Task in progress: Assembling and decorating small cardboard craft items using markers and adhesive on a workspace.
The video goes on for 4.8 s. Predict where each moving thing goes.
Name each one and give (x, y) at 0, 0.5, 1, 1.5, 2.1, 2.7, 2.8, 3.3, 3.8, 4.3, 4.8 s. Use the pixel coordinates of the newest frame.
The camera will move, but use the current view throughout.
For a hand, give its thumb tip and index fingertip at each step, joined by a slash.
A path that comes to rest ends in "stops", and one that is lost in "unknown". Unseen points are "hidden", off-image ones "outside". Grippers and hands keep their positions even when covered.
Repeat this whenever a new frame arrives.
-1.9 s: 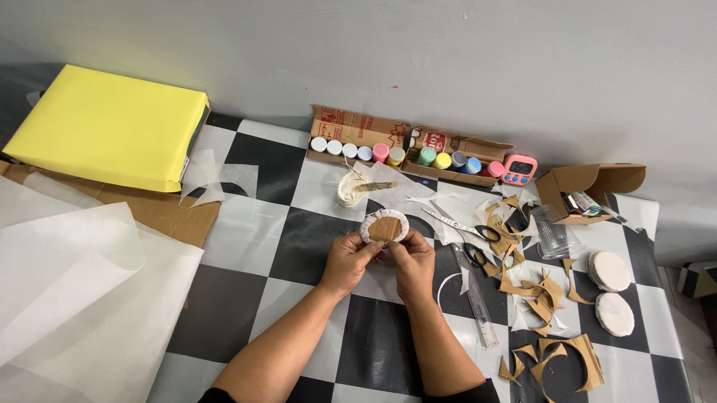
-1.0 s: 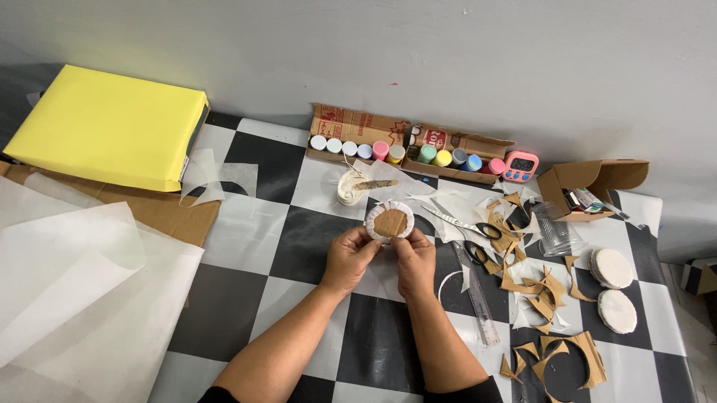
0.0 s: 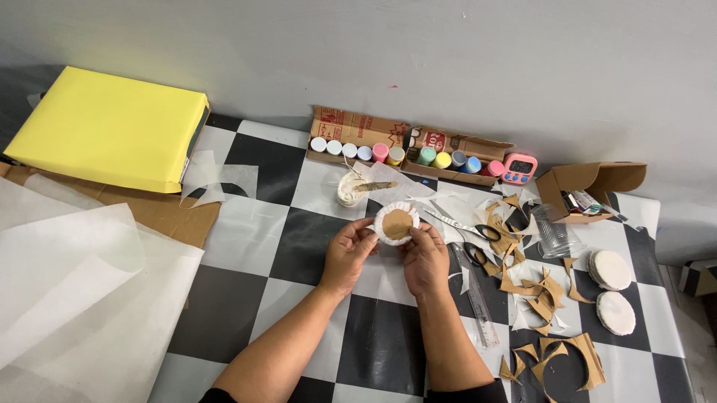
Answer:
cardboard disc with white paper folded over its rim: (397, 224) (367, 243) (368, 244) (368, 244) (368, 244) (367, 245) (371, 242) stops
flat glue spreader stick: (375, 186) (375, 186) (378, 192) (368, 188) (416, 226) (409, 261) (407, 260) (415, 259) (423, 249) (419, 248) (422, 255)
left hand: (377, 236)/(375, 220) (357, 236)/(357, 230) (367, 214)/(333, 167) (361, 212)/(330, 164) (336, 218)/(322, 191) (350, 256)/(352, 248) (355, 254)/(356, 247) (362, 252)/(369, 245) (368, 253)/(381, 245) (369, 258)/(383, 246) (373, 260)/(382, 249)
right hand: (413, 231)/(414, 230) (427, 229)/(428, 222) (387, 201)/(390, 184) (369, 190)/(369, 187) (437, 234)/(437, 234) (424, 271)/(423, 263) (423, 271)/(424, 263) (432, 270)/(434, 263) (431, 262)/(433, 256) (427, 261)/(430, 254) (437, 266)/(437, 258)

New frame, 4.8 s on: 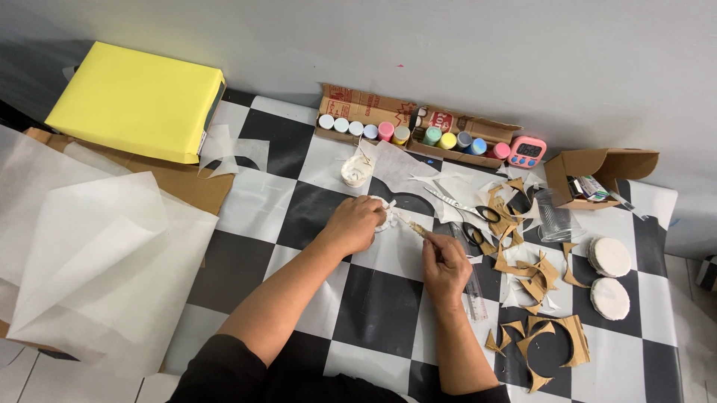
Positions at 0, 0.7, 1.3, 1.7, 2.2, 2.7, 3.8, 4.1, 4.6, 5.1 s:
flat glue spreader stick: (416, 227) (416, 227) (420, 226) (418, 226) (420, 211) (374, 167) (367, 184) stops
left hand: (372, 231)/(381, 221) (372, 233)/(382, 220) (377, 236)/(381, 217) (376, 236)/(380, 218) (375, 235)/(380, 215) (374, 232)/(381, 214) (373, 232)/(382, 214) (375, 233)/(382, 216) (388, 233)/(380, 218) (385, 228)/(378, 220)
right hand: (428, 239)/(429, 231) (423, 236)/(424, 230) (431, 237)/(431, 228) (428, 237)/(429, 230) (437, 225)/(439, 217) (369, 172)/(373, 151) (412, 230)/(396, 222) (414, 227)/(395, 222) (407, 220)/(395, 222) (407, 220)/(394, 219)

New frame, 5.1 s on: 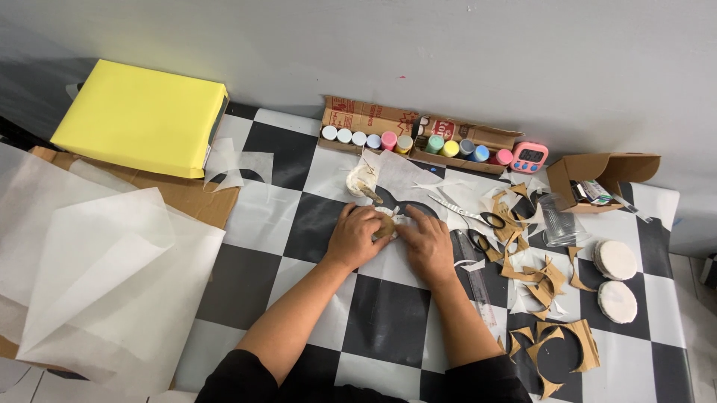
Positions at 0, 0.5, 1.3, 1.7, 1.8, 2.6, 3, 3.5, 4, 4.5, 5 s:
left hand: (390, 237)/(383, 230) (387, 241)/(385, 229) (388, 242)/(385, 232) (388, 243)/(386, 231) (388, 242)/(386, 233) (389, 243)/(384, 235) (390, 243)/(384, 237) (389, 243)/(390, 225) (382, 226)/(389, 221) (360, 215)/(361, 208) (369, 224)/(365, 206)
right hand: (413, 229)/(399, 229) (416, 225)/(407, 224) (409, 229)/(399, 228) (409, 229)/(397, 227) (415, 227)/(402, 219) (414, 226)/(398, 225) (413, 226)/(396, 224) (409, 226)/(394, 221) (414, 226)/(404, 213) (401, 237)/(392, 235) (397, 243)/(393, 238)

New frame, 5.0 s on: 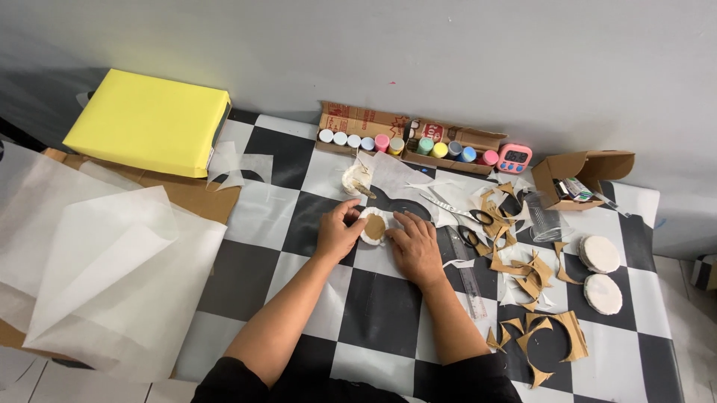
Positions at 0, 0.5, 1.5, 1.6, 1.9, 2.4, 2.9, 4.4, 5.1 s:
cardboard disc with white paper folded over its rim: (374, 226) (362, 239) (363, 228) (362, 220) (357, 216) (370, 220) (370, 220) (377, 227) (336, 218)
flat glue spreader stick: (365, 190) (365, 190) (419, 245) (422, 247) (414, 247) (413, 244) (417, 245) (420, 240) (377, 178)
left hand: (365, 221)/(361, 203) (350, 206)/(334, 182) (366, 232)/(358, 221) (363, 221)/(357, 211) (359, 214)/(353, 207) (372, 219)/(367, 211) (372, 218)/(367, 211) (374, 228)/(370, 224) (334, 216)/(330, 211)
right hand: (392, 238)/(388, 234) (369, 215)/(379, 185) (434, 252)/(435, 248) (432, 257)/(437, 249) (422, 260)/(429, 249) (422, 257)/(428, 246) (426, 258)/(433, 247) (428, 254)/(436, 244) (385, 182)/(387, 168)

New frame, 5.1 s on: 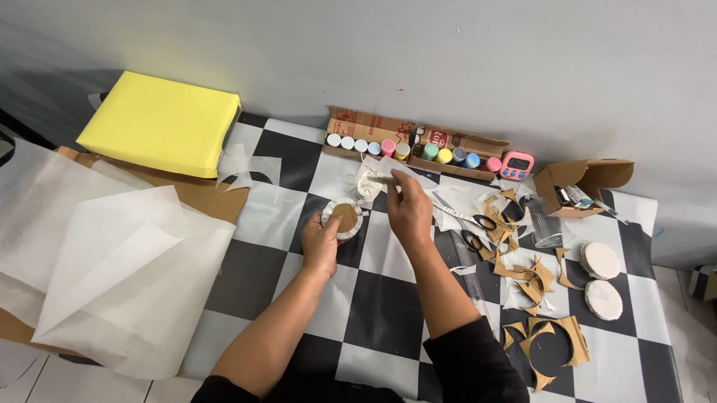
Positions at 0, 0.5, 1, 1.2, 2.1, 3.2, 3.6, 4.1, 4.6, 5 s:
cardboard disc with white paper folded over its rim: (343, 218) (355, 218) (383, 231) (382, 234) (384, 234) (390, 242) (390, 241) (388, 240) (388, 241) (392, 246)
left hand: (340, 216)/(336, 212) (352, 215)/(347, 211) (381, 229)/(377, 224) (382, 231)/(378, 225) (385, 236)/(384, 230) (388, 242)/(387, 238) (387, 240)/(382, 230) (384, 240)/(384, 233) (387, 240)/(386, 236) (389, 247)/(390, 241)
right hand: (391, 184)/(393, 170) (410, 206)/(409, 199) (405, 240)/(403, 232) (407, 242)/(405, 233) (403, 247)/(399, 232) (414, 245)/(407, 232) (410, 249)/(402, 232) (417, 247)/(412, 239) (411, 245)/(415, 231) (408, 248)/(413, 238)

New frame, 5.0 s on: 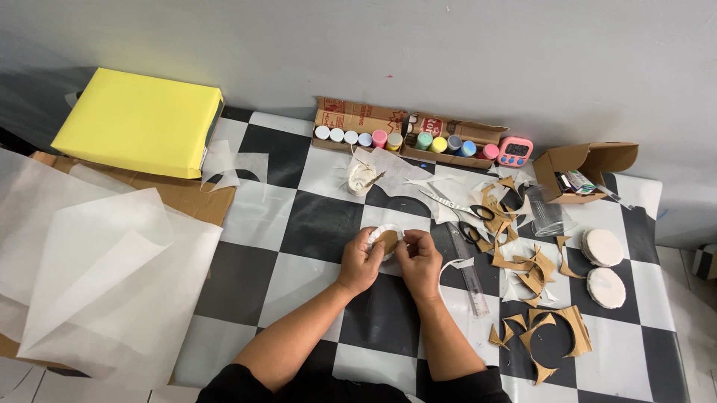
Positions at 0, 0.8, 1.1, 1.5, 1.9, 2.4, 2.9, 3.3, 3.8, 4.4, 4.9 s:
cardboard disc with white paper folded over its rim: (385, 242) (380, 235) (382, 238) (383, 239) (379, 235) (389, 239) (411, 257) (401, 256) (398, 258) (382, 243) (392, 254)
left hand: (381, 243)/(383, 237) (376, 235)/(377, 230) (378, 238)/(378, 234) (379, 237)/(379, 228) (359, 223)/(368, 214) (359, 220)/(381, 216) (399, 241)/(406, 235) (394, 253)/(397, 238) (393, 242)/(397, 234) (356, 224)/(376, 218) (369, 229)/(396, 223)
right hand: (402, 244)/(407, 233) (412, 238)/(422, 227) (407, 239)/(416, 226) (407, 239)/(417, 226) (413, 239)/(415, 227) (389, 277)/(404, 214) (448, 281)/(426, 227) (393, 282)/(414, 246) (378, 288)/(407, 251) (530, 237)/(550, 231) (586, 241)/(623, 245)

